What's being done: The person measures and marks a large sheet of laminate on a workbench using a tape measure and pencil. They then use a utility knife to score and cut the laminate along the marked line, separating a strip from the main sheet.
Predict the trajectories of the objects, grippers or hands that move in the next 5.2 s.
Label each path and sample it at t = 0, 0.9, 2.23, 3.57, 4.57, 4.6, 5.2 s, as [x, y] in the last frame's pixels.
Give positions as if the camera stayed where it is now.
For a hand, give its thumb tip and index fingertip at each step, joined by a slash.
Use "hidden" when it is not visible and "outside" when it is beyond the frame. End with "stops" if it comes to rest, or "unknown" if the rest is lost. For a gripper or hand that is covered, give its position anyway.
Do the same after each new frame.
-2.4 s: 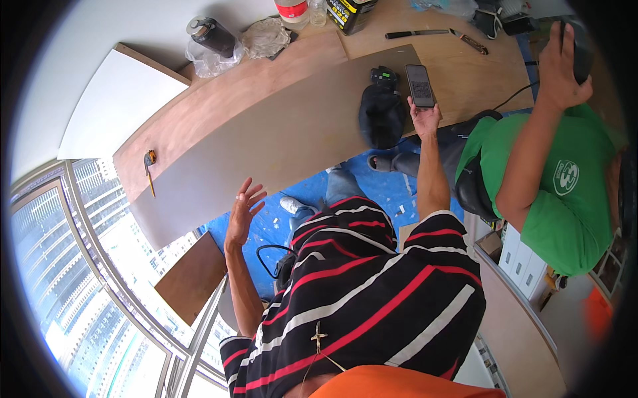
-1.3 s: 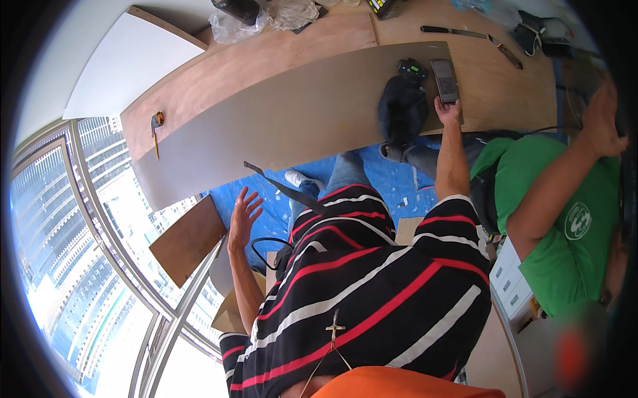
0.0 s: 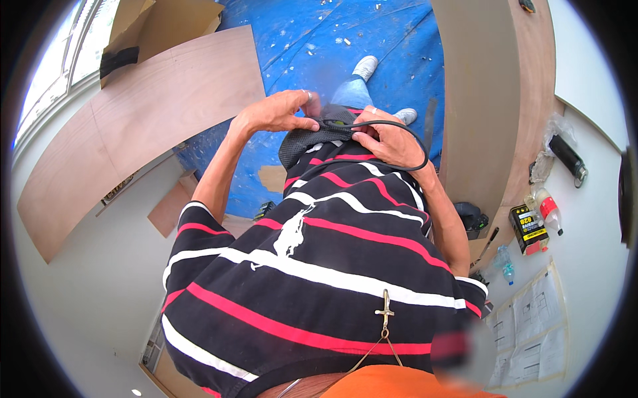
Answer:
left hand: [317, 127]/[314, 114] [307, 125]/[302, 122] [322, 58]/[321, 64] [313, 4]/[317, 8] outside outside outside
right hand: [357, 136]/[360, 127] [341, 146]/[344, 141] [358, 118]/[367, 107] [481, 373]/[505, 361] unknown

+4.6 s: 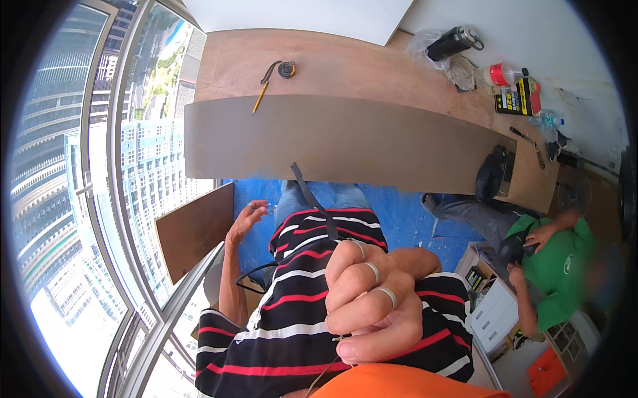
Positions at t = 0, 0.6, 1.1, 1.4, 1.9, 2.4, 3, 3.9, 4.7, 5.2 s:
yellow pencil: [259, 99] [259, 99] [259, 99] [259, 99] [259, 99] [259, 99] [259, 95] [299, 139] [374, 178] [382, 130]
black and orange tape measure: [287, 70] [287, 70] [287, 70] [287, 70] [287, 70] [287, 70] [287, 70] [287, 70] [288, 71] [340, 107]
left hand: [263, 208]/[266, 203] [233, 173]/[235, 169] [226, 177]/[228, 178] [224, 173]/[228, 175] [226, 176]/[223, 177] [221, 166]/[218, 167] [253, 109]/[249, 105] [293, 144]/[295, 145] [294, 79]/[282, 62] [339, 109]/[334, 111]
right hand: [329, 344]/[343, 345] [194, 357]/[207, 373] [269, 165]/[271, 151] [330, 189]/[330, 182] [354, 196]/[354, 193] [347, 193]/[346, 189] [346, 200]/[346, 197] [299, 145]/[294, 117] [366, 183]/[367, 181] [369, 136]/[363, 139]

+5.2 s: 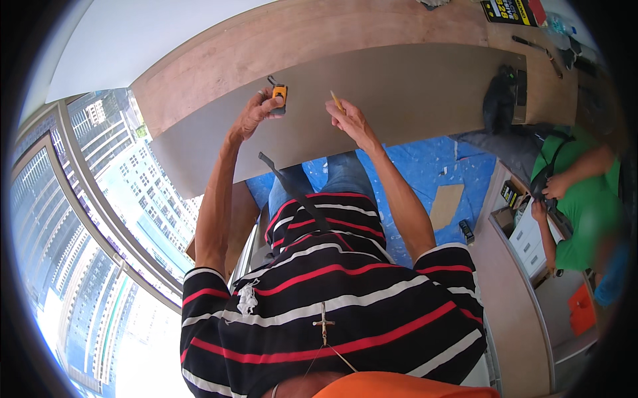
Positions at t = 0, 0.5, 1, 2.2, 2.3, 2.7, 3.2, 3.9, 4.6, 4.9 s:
yellow pencil: [338, 103] [379, 119] [371, 129] [382, 32] [382, 31] [379, 33] [407, 16] [374, 31] stops
black and orange tape measure: [278, 99] [354, 131] [352, 147] [397, 91] [398, 90] [395, 83] [396, 85] stops
left hand: [279, 99]/[281, 96] [365, 124]/[361, 125] [360, 141]/[356, 145] [387, 75]/[391, 78] [389, 76]/[387, 77] [394, 77]/[386, 67] stops
right hand: [331, 108]/[328, 110] [369, 122]/[365, 124] [359, 135]/[360, 137] [374, 41]/[380, 40] [375, 41]/[379, 40] [374, 44]/[380, 41] [395, 12]/[383, 5] [372, 45]/[375, 43] stops

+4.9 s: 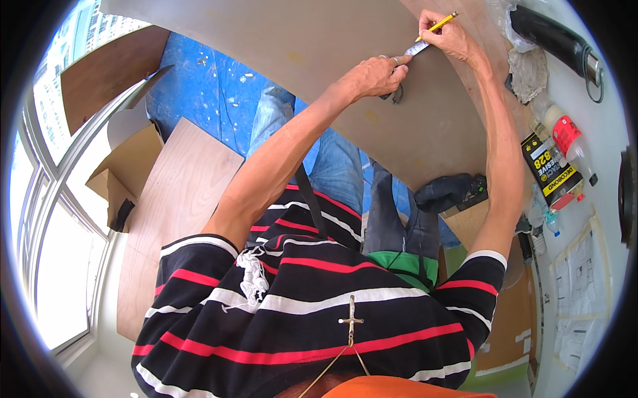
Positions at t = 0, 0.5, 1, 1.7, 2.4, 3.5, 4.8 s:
yellow pencil: [438, 26] [436, 26] [436, 26] [464, 39] [428, 128] [462, 156] [475, 147]
black and orange tape measure: [390, 88] [389, 88] [389, 88] [394, 87] [407, 108] [438, 141] [443, 154]
left hand: [402, 69]/[407, 59] [402, 67]/[409, 58] [402, 66]/[408, 58] [403, 74]/[406, 60] [414, 108]/[420, 89] [451, 146]/[459, 130] [450, 158]/[454, 147]
right hand: [421, 33]/[428, 34] [421, 35]/[429, 35] [420, 31]/[428, 32] [449, 30]/[446, 29] [433, 112]/[433, 104] [468, 137]/[467, 134] [480, 139]/[484, 138]

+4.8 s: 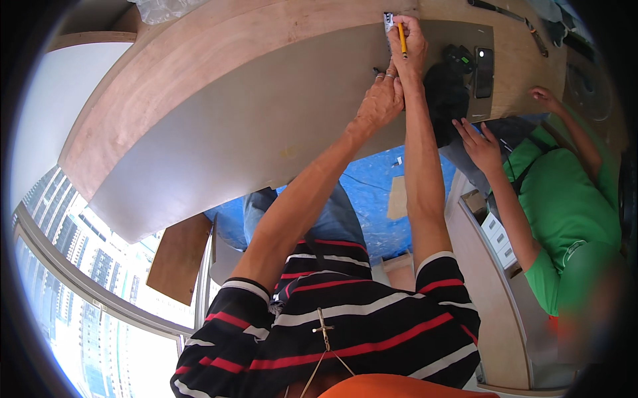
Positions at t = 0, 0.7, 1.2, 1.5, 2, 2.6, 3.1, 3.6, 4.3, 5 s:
yellow pencil: [403, 40] [405, 45] [404, 52] [421, 72] [402, 64] [404, 65] [405, 65] [413, 70] [417, 159] [474, 125]
black and orange tape measure: [390, 85] [395, 84] [394, 85] [392, 84] [390, 83] [391, 83] [392, 83] [393, 85] [425, 112] [478, 88]
left hand: [397, 80]/[392, 65] [405, 83]/[408, 72] [401, 85]/[403, 76] [403, 88]/[397, 67] [412, 105]/[407, 84] [412, 105]/[408, 85] [412, 104]/[408, 83] [407, 91]/[398, 66] [410, 84]/[409, 59] [462, 76]/[455, 56]
right hand: [392, 28]/[396, 22] [395, 32]/[398, 25] [394, 43]/[399, 34] [410, 55]/[409, 49] [395, 56]/[397, 56] [396, 58]/[398, 57] [396, 57]/[398, 57] [408, 64]/[409, 61] [416, 151]/[420, 149] [473, 120]/[476, 120]

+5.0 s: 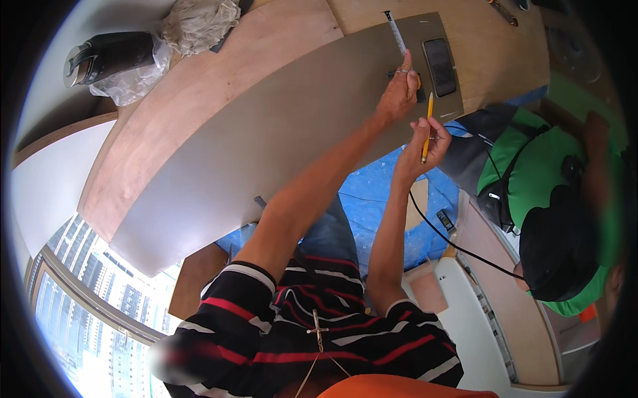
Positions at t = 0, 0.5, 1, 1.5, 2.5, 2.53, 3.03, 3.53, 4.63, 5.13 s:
yellow pencil: [428, 127] [449, 116] [454, 84] [438, 94] [230, 237] [228, 239] [254, 276] outside hidden hidden
black and orange tape measure: [415, 88] [440, 73] [437, 73] [403, 113] [140, 146] stops
left hand: [413, 75]/[404, 55] [441, 62]/[430, 47] [437, 64]/[429, 51] [405, 104]/[400, 77] [162, 147]/[143, 135] [167, 153]/[149, 141] [194, 198]/[172, 181] [187, 186]/[170, 169] [312, 203]/[317, 185] [341, 198]/[350, 182]
right hand: [424, 123]/[429, 121] [448, 110]/[452, 108] [453, 81]/[454, 75] [434, 91]/[440, 84] [222, 244]/[223, 231] [222, 248]/[224, 234] [245, 281]/[247, 265] outside unknown

